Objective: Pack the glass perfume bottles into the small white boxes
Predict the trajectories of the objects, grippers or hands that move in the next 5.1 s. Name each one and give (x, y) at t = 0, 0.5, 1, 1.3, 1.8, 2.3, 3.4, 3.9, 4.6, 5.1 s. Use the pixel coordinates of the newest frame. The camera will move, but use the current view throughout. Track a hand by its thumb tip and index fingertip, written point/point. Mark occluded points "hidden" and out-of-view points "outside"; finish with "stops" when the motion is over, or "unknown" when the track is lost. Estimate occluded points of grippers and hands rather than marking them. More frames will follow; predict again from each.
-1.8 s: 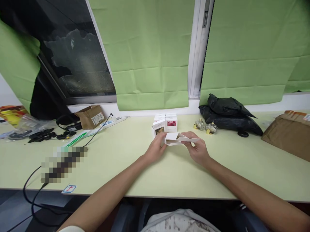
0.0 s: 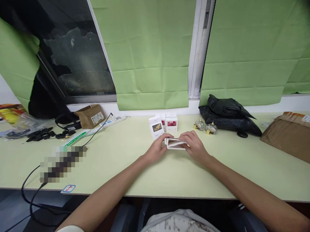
left hand: (167, 145)/(173, 138) (167, 145)/(173, 137) (166, 147)/(172, 139) (165, 145)/(170, 137) (166, 145)/(170, 137) (167, 144)/(172, 141) (165, 144)/(167, 144) (167, 144)/(167, 142) (170, 144)/(168, 138) (173, 145)/(164, 134)
right hand: (182, 142)/(178, 141) (182, 142)/(177, 140) (181, 143)/(178, 145) (177, 145)/(176, 143) (177, 148)/(175, 141) (179, 146)/(178, 146) (181, 144)/(180, 147) (180, 145)/(179, 146) (181, 145)/(179, 145) (179, 141)/(181, 132)

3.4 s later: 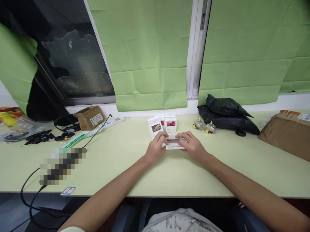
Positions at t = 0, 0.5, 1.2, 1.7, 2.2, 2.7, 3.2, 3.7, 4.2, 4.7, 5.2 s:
small white box with gold picture: (174, 143) (174, 143) (174, 142) (175, 142) (176, 142) (176, 140) (176, 141) (181, 133) (182, 132) (180, 135) (177, 138)
small white box with gold picture: (155, 127) (155, 127) (155, 127) (155, 127) (155, 127) (155, 127) (155, 127) (155, 127) (161, 131) (166, 136) (166, 137)
left hand: (164, 144)/(166, 144) (167, 144)/(167, 142) (169, 144)/(167, 138) (173, 145)/(164, 134) (170, 142)/(166, 129) (172, 143)/(165, 136) (171, 143)/(167, 135) (157, 131)/(145, 125) (161, 136)/(158, 132) (164, 140)/(164, 131) (165, 142)/(165, 132)
right hand: (180, 144)/(179, 147) (180, 144)/(178, 146) (180, 144)/(178, 145) (178, 141)/(180, 132) (179, 142)/(179, 130) (180, 139)/(184, 129) (180, 139)/(179, 132) (184, 133)/(188, 124) (180, 137)/(185, 125) (185, 136)/(189, 123) (180, 141)/(179, 135)

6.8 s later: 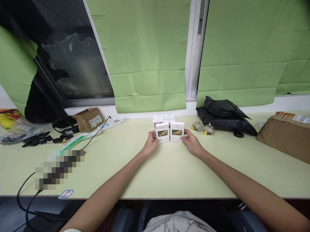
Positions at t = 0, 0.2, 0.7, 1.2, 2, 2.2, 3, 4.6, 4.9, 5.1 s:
left hand: (158, 140)/(157, 133) (159, 140)/(158, 133) (159, 136)/(155, 132) (158, 137)/(154, 134) (157, 137)/(153, 133) (157, 137)/(153, 132) (158, 137)/(154, 130) (158, 133)/(153, 130) stops
right hand: (181, 137)/(181, 130) (181, 138)/(180, 130) (181, 138)/(182, 137) (181, 139)/(181, 138) stops

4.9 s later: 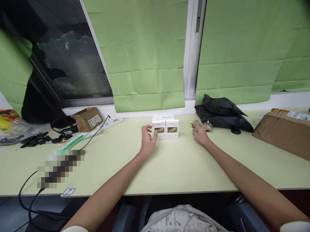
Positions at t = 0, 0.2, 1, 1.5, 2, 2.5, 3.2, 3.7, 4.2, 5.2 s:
round glass perfume bottle: (196, 124) (196, 126) (196, 127) (187, 133) (183, 140) (177, 146) (171, 147) (171, 144) (170, 143) (169, 143)
left hand: (156, 131)/(152, 128) (156, 131)/(152, 128) (157, 132)/(153, 130) (166, 139)/(165, 141) (169, 144)/(168, 145) (174, 152)/(170, 145) (173, 151)/(170, 148) (172, 148)/(168, 145) (173, 145)/(170, 141) (171, 144)/(169, 141)
right hand: (194, 129)/(192, 124) (194, 130)/(193, 126) (194, 129)/(199, 123) (190, 132)/(189, 130) (186, 137)/(183, 137) (181, 146)/(179, 144) (175, 150)/(173, 146) (181, 136)/(180, 137) (191, 131)/(189, 131) (186, 134)/(188, 130)

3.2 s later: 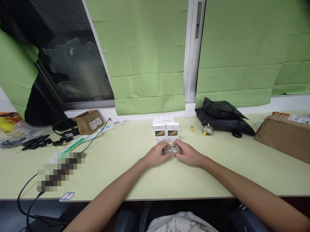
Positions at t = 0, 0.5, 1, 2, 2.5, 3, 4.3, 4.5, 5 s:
left hand: (174, 155)/(170, 151) (172, 152)/(169, 149) (173, 149)/(171, 144) (172, 148)/(170, 145) (172, 149)/(169, 144) (172, 148)/(170, 145) (172, 147)/(173, 143) stops
right hand: (176, 154)/(174, 150) (181, 139)/(180, 140) (191, 134)/(190, 134) (187, 137)/(189, 133) stops

